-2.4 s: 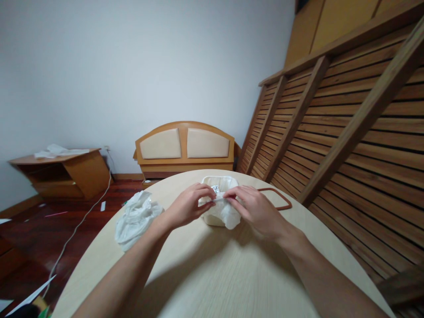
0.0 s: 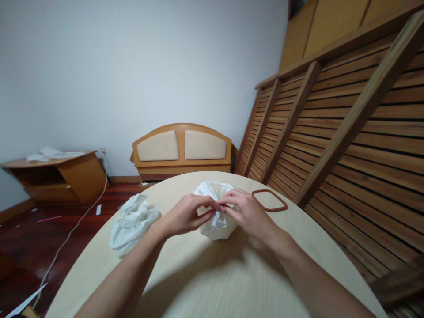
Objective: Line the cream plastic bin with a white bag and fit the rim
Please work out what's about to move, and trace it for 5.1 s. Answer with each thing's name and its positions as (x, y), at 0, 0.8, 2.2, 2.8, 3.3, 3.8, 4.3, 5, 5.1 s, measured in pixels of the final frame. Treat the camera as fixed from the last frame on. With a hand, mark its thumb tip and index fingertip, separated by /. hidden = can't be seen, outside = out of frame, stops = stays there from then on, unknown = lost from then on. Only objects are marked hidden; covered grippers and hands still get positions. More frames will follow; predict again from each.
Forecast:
white plastic bag: (217, 214) (209, 215) (220, 231) (212, 233) (206, 235) (209, 229) (210, 231) stops
left hand: (214, 212)/(220, 213) (213, 200)/(206, 192) (224, 218)/(231, 219) (214, 197)/(214, 196) (206, 206)/(207, 203) (203, 194)/(205, 194) (213, 201)/(213, 196) (210, 198)/(215, 198) (213, 202)/(219, 202)
right hand: (221, 207)/(214, 207) (206, 227)/(202, 227) (225, 200)/(217, 198) (216, 209)/(212, 209) (202, 227)/(201, 229) (221, 202)/(214, 199) (220, 205)/(211, 197) (225, 199)/(218, 189) (226, 198)/(218, 191)

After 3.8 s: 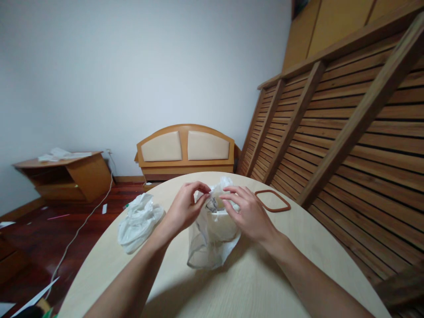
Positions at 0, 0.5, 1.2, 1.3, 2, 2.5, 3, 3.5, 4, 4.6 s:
white plastic bag: (213, 226) (214, 228) (216, 228) (217, 229) (220, 227) (220, 226) (219, 222) (224, 217) stops
left hand: (208, 193)/(209, 193) (218, 199)/(217, 195) (214, 197)/(219, 197) (218, 201)/(223, 201) (218, 202)/(222, 201) (215, 195)/(217, 196) (206, 187)/(206, 186) (196, 180)/(194, 180) (188, 175)/(184, 180) (193, 180)/(188, 186)
right hand: (224, 201)/(218, 198) (224, 204)/(215, 196) (229, 198)/(222, 189) (229, 198)/(222, 190) (238, 191)/(231, 190) (241, 187)/(237, 180) (241, 196)/(244, 202) (257, 182)/(256, 184) (249, 189)/(257, 195) (239, 211)/(249, 218)

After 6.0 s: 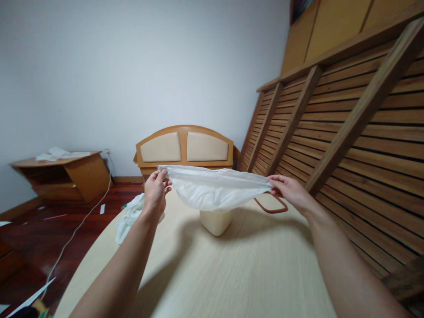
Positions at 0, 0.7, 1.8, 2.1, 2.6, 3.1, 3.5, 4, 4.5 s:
white plastic bag: (216, 188) (219, 193) (215, 197) (218, 196) (213, 199) (222, 198) (229, 193) (229, 194) (252, 184)
cream plastic bin: (216, 219) (216, 219) (216, 219) (216, 219) (216, 219) (216, 219) (216, 219) (216, 219) (223, 214)
left hand: (169, 169)/(164, 174) (179, 166)/(176, 169) (177, 176)/(178, 180) (172, 174)/(171, 177) (174, 173)/(169, 174) (193, 175)/(189, 179) (234, 209)/(232, 209) (236, 223)/(248, 215) (222, 203)/(212, 190)
right hand: (267, 182)/(265, 180) (249, 186)/(249, 172) (252, 184)/(248, 187) (256, 190)/(256, 195) (229, 213)/(232, 197) (240, 192)/(237, 193) (248, 180)/(239, 180) (241, 187)/(248, 184) (269, 172)/(275, 167)

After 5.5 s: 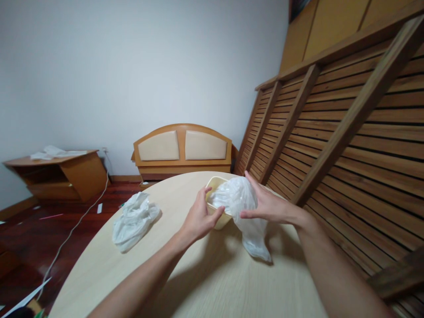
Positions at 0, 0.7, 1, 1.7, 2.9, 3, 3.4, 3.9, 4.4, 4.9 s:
white plastic bag: (242, 206) (242, 201) (244, 195) (262, 182) (252, 217) (254, 221) (242, 241) (232, 237) (228, 236) (219, 240)
cream plastic bin: (219, 207) (219, 207) (218, 201) (211, 193) (194, 196) stops
left hand: (223, 207)/(213, 188) (222, 206)/(212, 187) (220, 205)/(211, 185) (213, 203)/(205, 180) (241, 233)/(236, 206) (249, 246)/(242, 211) (220, 226)/(222, 212) (225, 282)/(224, 262) (206, 247)/(211, 248) (177, 219)/(178, 219)
right hand: (239, 216)/(242, 172) (248, 198)/(241, 180) (256, 184)/(251, 178) (285, 163)/(291, 155) (254, 198)/(247, 195) (251, 203)/(245, 201) (240, 229)/(234, 231) (245, 230)/(238, 208) (242, 237)/(225, 218) (251, 232)/(238, 230)

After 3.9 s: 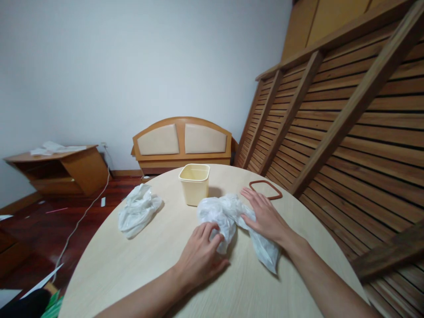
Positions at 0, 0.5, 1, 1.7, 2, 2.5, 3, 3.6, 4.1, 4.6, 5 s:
white plastic bag: (232, 221) (228, 220) (220, 223) (223, 224) (222, 227) (225, 233) (229, 231) (220, 224) (212, 219) (224, 226) (223, 227)
left hand: (225, 260)/(224, 242) (207, 230)/(212, 230) (179, 204)/(180, 204) (214, 242)/(219, 219) (211, 232)/(210, 208) (208, 233)/(211, 229) (219, 249)/(220, 229) (202, 229)/(196, 227) (192, 223)/(196, 209) (192, 228)/(201, 213) (192, 226)/(198, 214)
right hand: (244, 214)/(237, 195) (241, 221)/(225, 204) (250, 216)/(237, 215) (224, 233)/(223, 229) (226, 239)/(221, 233) (222, 250)/(214, 227) (244, 240)/(223, 215) (253, 205)/(250, 207) (249, 229)/(242, 222) (256, 204)/(256, 204) (248, 212)/(258, 223)

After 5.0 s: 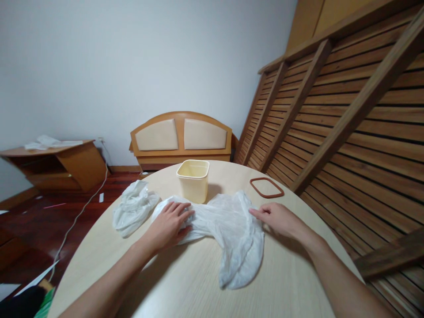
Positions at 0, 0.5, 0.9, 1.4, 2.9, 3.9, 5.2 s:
white plastic bag: (223, 227) (223, 227) (223, 227) (218, 227) (222, 266) (213, 261) (215, 254)
left hand: (189, 226)/(196, 213) (189, 229)/(198, 216) (188, 235)/(197, 219) (185, 237)/(193, 218) (194, 224)/(196, 209) (183, 213)/(175, 205) (193, 225)/(191, 212)
right hand: (249, 211)/(260, 223) (251, 205)/(256, 208) (255, 200)/(254, 190) (250, 219)/(245, 205) (255, 228)/(245, 221) (254, 215)/(253, 223) (251, 212)/(246, 213)

